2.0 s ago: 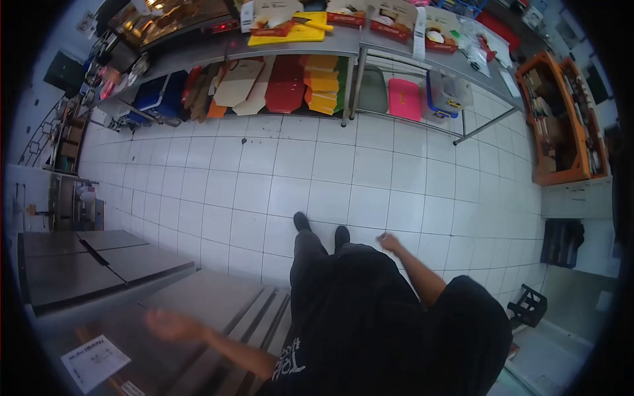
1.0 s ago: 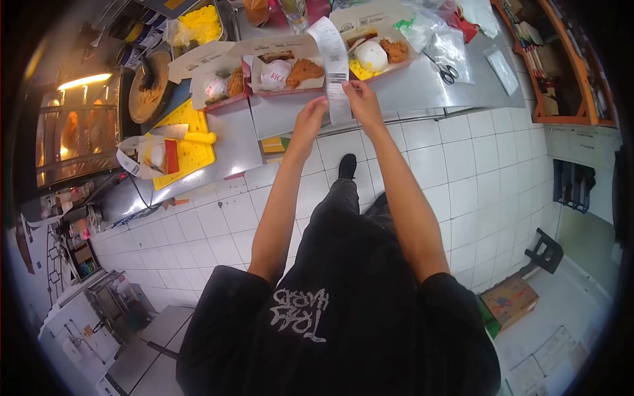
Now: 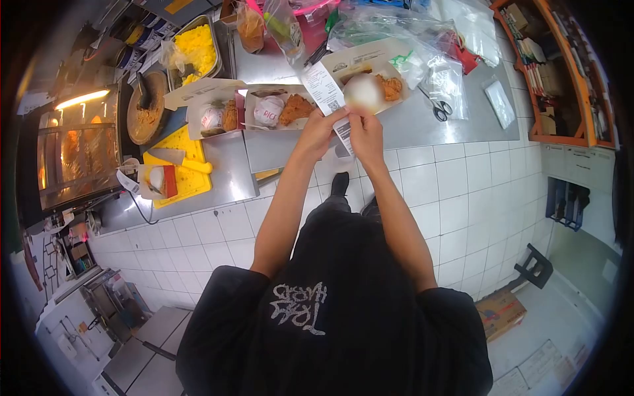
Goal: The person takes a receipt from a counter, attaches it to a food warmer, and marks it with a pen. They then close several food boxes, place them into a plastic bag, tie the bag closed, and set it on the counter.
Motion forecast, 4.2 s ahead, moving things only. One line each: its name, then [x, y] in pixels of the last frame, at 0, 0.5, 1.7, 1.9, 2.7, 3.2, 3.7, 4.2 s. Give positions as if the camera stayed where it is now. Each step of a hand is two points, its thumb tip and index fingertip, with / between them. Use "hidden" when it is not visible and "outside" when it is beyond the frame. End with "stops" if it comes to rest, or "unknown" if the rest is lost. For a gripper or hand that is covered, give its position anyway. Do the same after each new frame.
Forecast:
long white receipt with QR code: [325, 91] [315, 80] hidden hidden hidden hidden hidden hidden
white order slip with black header: hidden [336, 158] [588, 158] [588, 142] hidden hidden hidden hidden
left hand: [348, 105]/[349, 103] [326, 84]/[333, 83] [573, 169]/[570, 168] [574, 146]/[571, 145] unknown
right hand: [351, 108]/[347, 112] [343, 118]/[334, 123] [591, 150]/[589, 147] [592, 135]/[591, 130] unknown

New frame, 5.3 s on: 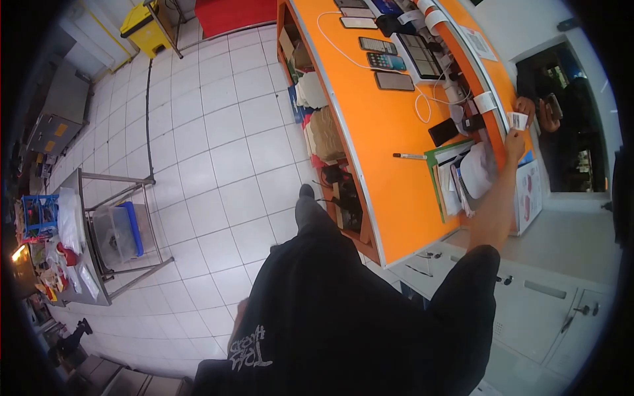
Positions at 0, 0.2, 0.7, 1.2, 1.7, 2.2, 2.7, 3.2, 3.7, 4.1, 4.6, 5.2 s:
white order slip with black header: [517, 121] [531, 86] [531, 86] [531, 86] [531, 86] [531, 86] [531, 86] [531, 86] hidden hidden hidden hidden
long white receipt with black header: hidden hidden [411, 20] [405, 18] outside outside outside [387, 32] [222, 51] [113, 289] [127, 385] outside
left hand: [246, 291]/[245, 289] [239, 282]/[241, 282] [257, 250]/[257, 254] [225, 171]/[227, 178] [374, 23]/[378, 19] [387, 32]/[394, 28] [384, 34]/[391, 29] [390, 30]/[392, 27] [184, 80]/[216, 76] [86, 299]/[79, 277] outside unknown
right hand: [513, 124]/[513, 132] [508, 110]/[511, 111] [405, 23]/[405, 29] [410, 12]/[417, 18] outside outside outside [416, 40]/[413, 39] [216, 43]/[211, 48] [128, 287]/[127, 281] [158, 363]/[163, 361] outside

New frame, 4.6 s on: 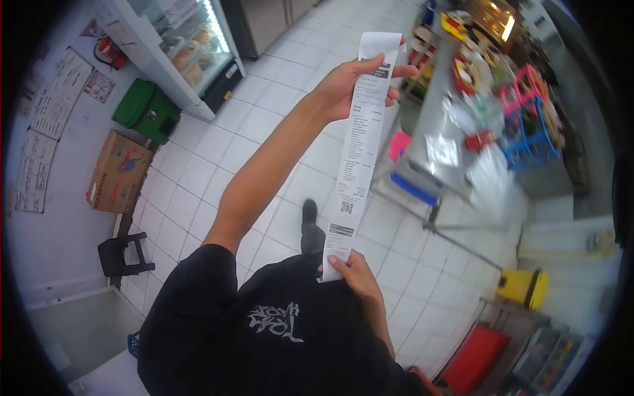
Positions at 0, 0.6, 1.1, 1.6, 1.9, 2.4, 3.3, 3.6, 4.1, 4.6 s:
long white receipt with black header: [359, 153] outside outside outside outside outside outside stops
left hand: [378, 50]/[401, 42] outside outside outside outside outside outside stops
right hand: [332, 254]/[326, 251] [295, 46]/[291, 55] outside [358, 30]/[360, 33] [377, 28]/[376, 30] [387, 26]/[388, 27] outside outside outside outside

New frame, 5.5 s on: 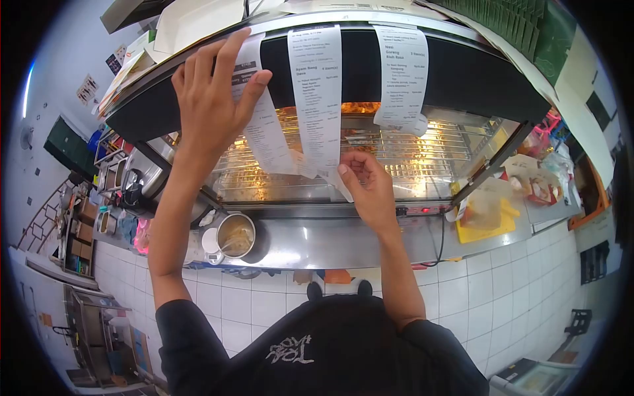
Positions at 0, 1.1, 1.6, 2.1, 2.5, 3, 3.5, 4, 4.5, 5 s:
long white receipt with black header: [260, 119] [271, 145] [271, 145] [271, 145] [271, 145] [271, 145] [271, 145] [271, 145] [293, 156] [290, 129]
long white printed receipt: [319, 104] [319, 138] [319, 138] [319, 138] [318, 120] [384, 130] [401, 135] [397, 144] [392, 120] [392, 120]
shorter curled white receipt: [402, 79] [408, 92] [435, 103] [482, 96] stops
left hand: [267, 74]/[248, 38] [327, 45]/[328, 15] [413, 46]/[424, 36] [420, 29]/[431, 21] [309, 31]/[307, 32] [375, 37]/[377, 31] [385, 31]/[390, 32] [387, 43]/[387, 41] [293, 55]/[267, 32] [333, 128]/[294, 107]
right hand: [342, 166]/[343, 159] [414, 107]/[413, 114] [439, 116]/[434, 119] [485, 136]/[489, 128] [333, 156]/[339, 139] [388, 173]/[387, 173] [394, 217]/[394, 220] [392, 234]/[387, 242] [400, 262]/[401, 262] [446, 314]/[449, 315]

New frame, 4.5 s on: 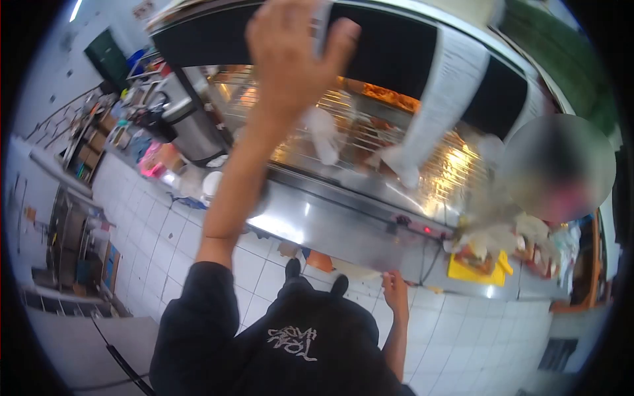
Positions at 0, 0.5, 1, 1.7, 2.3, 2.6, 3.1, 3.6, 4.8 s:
long white receipt with QR code: hidden hidden hidden [560, 254] [561, 259] [546, 279] [550, 285] [540, 294] [544, 285]
long white receipt with black header: [319, 121] [326, 94] [326, 94] hidden hidden hidden hidden hidden hidden
left hand: [353, 23]/outside [367, 101]/[336, 69] [404, 348]/[403, 362] [514, 292]/[509, 292] [547, 298]/[545, 296] [550, 287]/[547, 283] [556, 276]/[552, 275] [544, 281]/[542, 284] [537, 276]/[535, 278]
right hand: [385, 270]/[386, 271] [407, 339]/[409, 341] [436, 370]/[433, 371] [518, 320]/[515, 320] [563, 262]/[560, 267] [541, 301]/[539, 307] [552, 288]/[547, 293] [557, 270]/[555, 274] [576, 243]/[573, 243]

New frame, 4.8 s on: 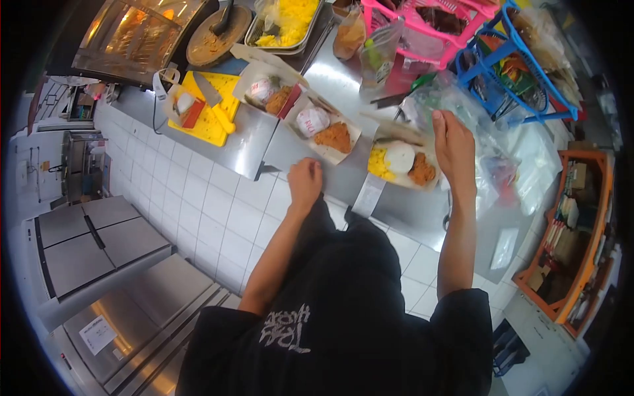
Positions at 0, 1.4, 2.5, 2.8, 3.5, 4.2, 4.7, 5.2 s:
clear plastic bag: [466, 114] [466, 114] [466, 114] [466, 114] [466, 114] [464, 122] [532, 157] [493, 246]
left hand: [319, 161]/[315, 162] [314, 155]/[306, 152] [313, 153]/[305, 150] [313, 155]/[307, 154] [314, 153]/[307, 151] stops
right hand: [436, 112]/[438, 116] [442, 104]/[435, 95] [427, 96]/[415, 80] [430, 114]/[421, 88] [430, 117]/[423, 93] [476, 155]/[488, 145] [573, 187]/[576, 177] [513, 255]/[522, 257]

